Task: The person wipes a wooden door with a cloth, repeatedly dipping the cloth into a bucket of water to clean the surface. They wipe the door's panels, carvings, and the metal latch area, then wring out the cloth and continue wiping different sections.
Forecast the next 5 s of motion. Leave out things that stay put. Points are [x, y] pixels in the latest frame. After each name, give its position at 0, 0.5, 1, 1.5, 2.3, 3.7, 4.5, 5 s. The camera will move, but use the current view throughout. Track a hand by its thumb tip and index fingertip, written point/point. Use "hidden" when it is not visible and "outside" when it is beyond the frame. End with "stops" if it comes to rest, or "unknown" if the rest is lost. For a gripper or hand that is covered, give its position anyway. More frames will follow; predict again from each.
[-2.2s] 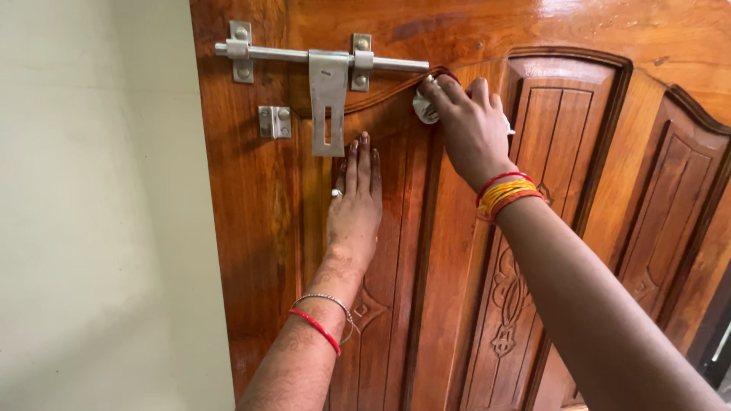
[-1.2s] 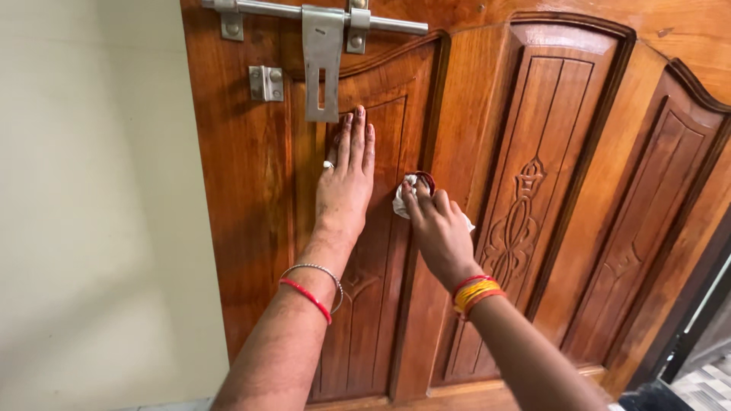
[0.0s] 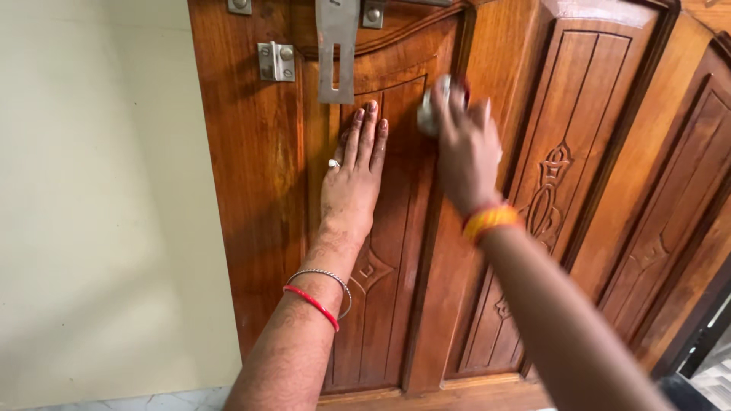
white and maroon cloth: [439, 108] [450, 99] [390, 98] [364, 147] [356, 172] [316, 210] [369, 311] [420, 245]
left hand: [355, 174]/[380, 120] [344, 221]/[349, 125] [325, 232]/[326, 138] [298, 181]/[318, 128] [286, 192]/[308, 128] [238, 292]/[260, 218] [265, 397]/[269, 311] [341, 272]/[351, 223]
right hand: [461, 128]/[436, 82] [465, 130]/[450, 82] [414, 129]/[387, 80] [397, 174]/[360, 144] [389, 179]/[346, 158] [342, 249]/[303, 194] [408, 353]/[338, 299] [457, 274]/[393, 235]

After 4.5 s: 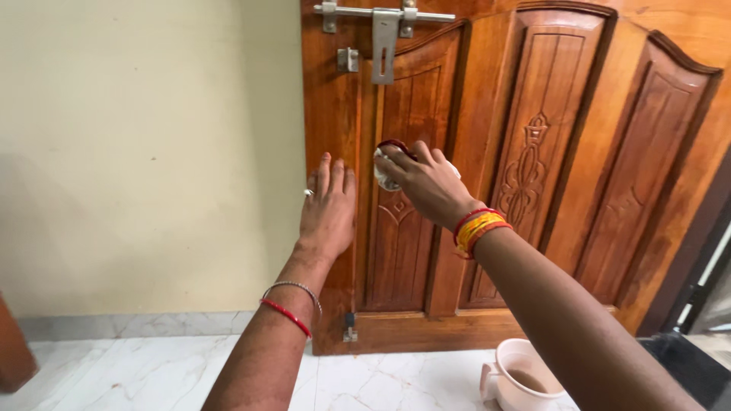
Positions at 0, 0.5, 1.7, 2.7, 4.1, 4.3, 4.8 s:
white and maroon cloth: [392, 166] [418, 143] [392, 165] [411, 86] [377, 132] [370, 165] [382, 139]
left hand: [340, 212]/[345, 168] [377, 169]/[384, 139] [368, 164]/[371, 128] [361, 173]/[368, 137] [352, 168]/[362, 141] [348, 172]/[356, 147] [340, 175]/[354, 149]
right hand: [410, 191]/[378, 157] [437, 158]/[405, 137] [401, 187]/[384, 161] [426, 115]/[409, 76] [392, 157]/[370, 128] [389, 185]/[362, 161] [402, 164]/[373, 141]

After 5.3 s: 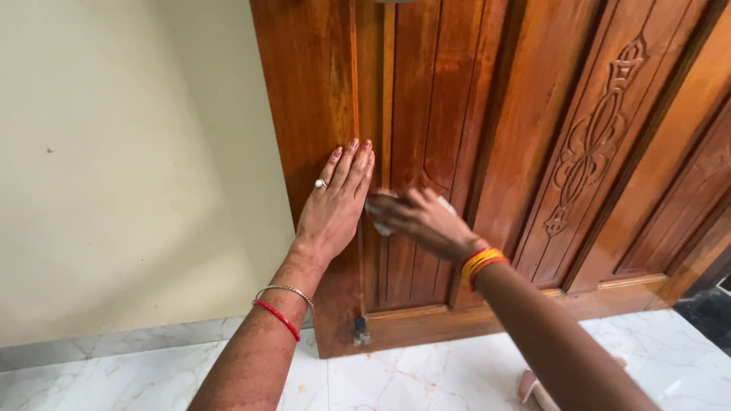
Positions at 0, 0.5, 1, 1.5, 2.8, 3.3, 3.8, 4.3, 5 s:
white and maroon cloth: [387, 212] [421, 168] [461, 72] [464, 113] [438, 175] [434, 187] [430, 220] [391, 207] [378, 187]
left hand: [348, 192]/[368, 151] [379, 167]/[396, 117] [387, 158]/[406, 105] [388, 191]/[416, 142] [363, 203]/[390, 158] [354, 212]/[388, 170] [362, 224]/[391, 179] [355, 223]/[369, 174] [347, 228]/[359, 177]
right hand: [409, 226]/[373, 222] [450, 189]/[406, 168] [476, 108]/[452, 56] [476, 138]/[450, 107] [450, 185]/[422, 166] [447, 202]/[428, 188] [442, 229]/[416, 216] [409, 222]/[368, 216] [406, 202]/[364, 185]

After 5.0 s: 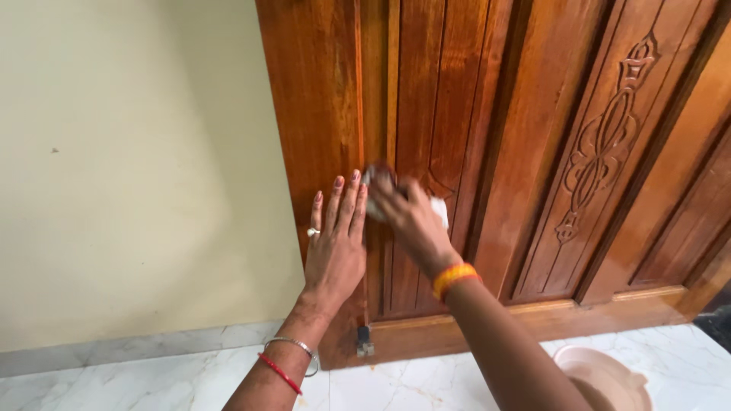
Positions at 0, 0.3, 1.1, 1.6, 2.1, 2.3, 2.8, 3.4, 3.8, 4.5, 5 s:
white and maroon cloth: [380, 193] [397, 168] [469, 196] [471, 188] [487, 213] [458, 229] [444, 217] [426, 226] [418, 193] [449, 182] [450, 194]
left hand: [348, 233]/[361, 183] [364, 225]/[384, 172] [403, 213]/[433, 164] [403, 222]/[431, 176] [399, 237]/[426, 183] [388, 248]/[410, 195] [384, 252]/[407, 209] [389, 257]/[396, 209] [384, 256]/[384, 210] [375, 251]/[381, 205] [392, 254]/[396, 205]
right hand: [408, 208]/[367, 191] [421, 186]/[390, 160] [482, 215]/[463, 184] [491, 216]/[467, 175] [517, 229]/[481, 195] [485, 245]/[449, 217] [456, 238]/[435, 205] [438, 242]/[414, 224] [436, 220]/[411, 185] [463, 214]/[439, 177] [455, 222]/[441, 183]

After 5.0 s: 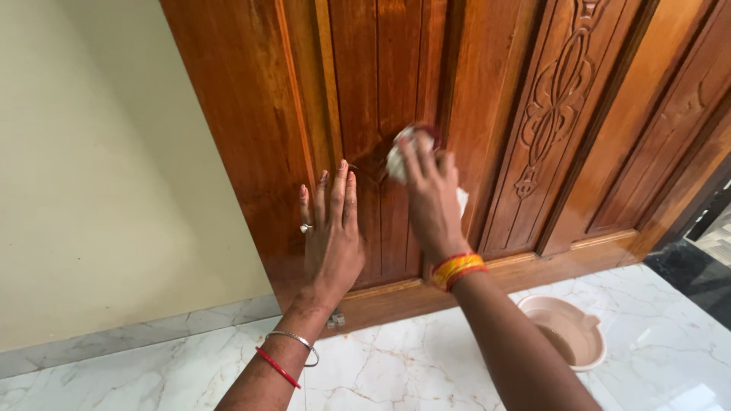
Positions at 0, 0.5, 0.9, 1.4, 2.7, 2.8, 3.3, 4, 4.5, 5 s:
white and maroon cloth: [409, 154] [430, 193] [426, 187] [429, 190] [377, 197] [376, 215] [358, 210] [339, 191] [349, 257] [346, 261]
left hand: [350, 227]/[347, 172] [372, 240]/[379, 191] [385, 245]/[388, 199] [378, 255]/[372, 209] [366, 276]/[337, 227] [365, 279]/[335, 230] [356, 282]/[326, 233] [349, 285]/[320, 241] [351, 293]/[320, 251] [351, 290]/[317, 250]
right hand: [417, 184]/[398, 142] [449, 208]/[424, 173] [437, 215]/[428, 173] [439, 216]/[431, 178] [382, 216]/[366, 192] [380, 230]/[362, 207] [374, 232]/[349, 209] [361, 221]/[333, 188] [364, 272]/[338, 248] [359, 279]/[337, 256]

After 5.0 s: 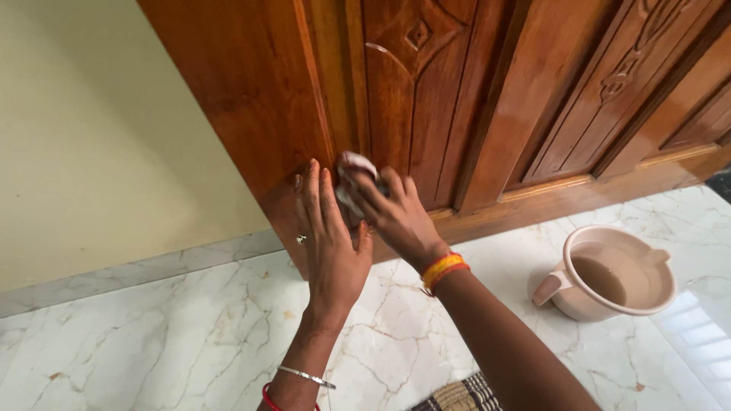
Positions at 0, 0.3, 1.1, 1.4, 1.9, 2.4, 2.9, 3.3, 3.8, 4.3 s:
white and maroon cloth: [358, 186] [359, 182] [371, 230] [416, 207] [405, 201] [429, 205] [459, 201] [398, 220] [485, 151] [444, 165]
left hand: [367, 222]/[321, 169] [360, 225]/[317, 173] [382, 253]/[345, 203] [377, 263]/[343, 212] [373, 281]/[349, 228] [369, 274]/[344, 224] [367, 274]/[341, 225] [372, 284]/[347, 231] [367, 281]/[342, 231] [367, 283]/[341, 231]
right hand: [374, 209]/[346, 180] [381, 195]/[346, 168] [389, 243]/[372, 225] [430, 221]/[409, 206] [415, 223]/[396, 200] [434, 219]/[420, 197] [450, 212]/[454, 187] [389, 238]/[405, 202] [482, 176]/[490, 133] [419, 191]/[435, 151]

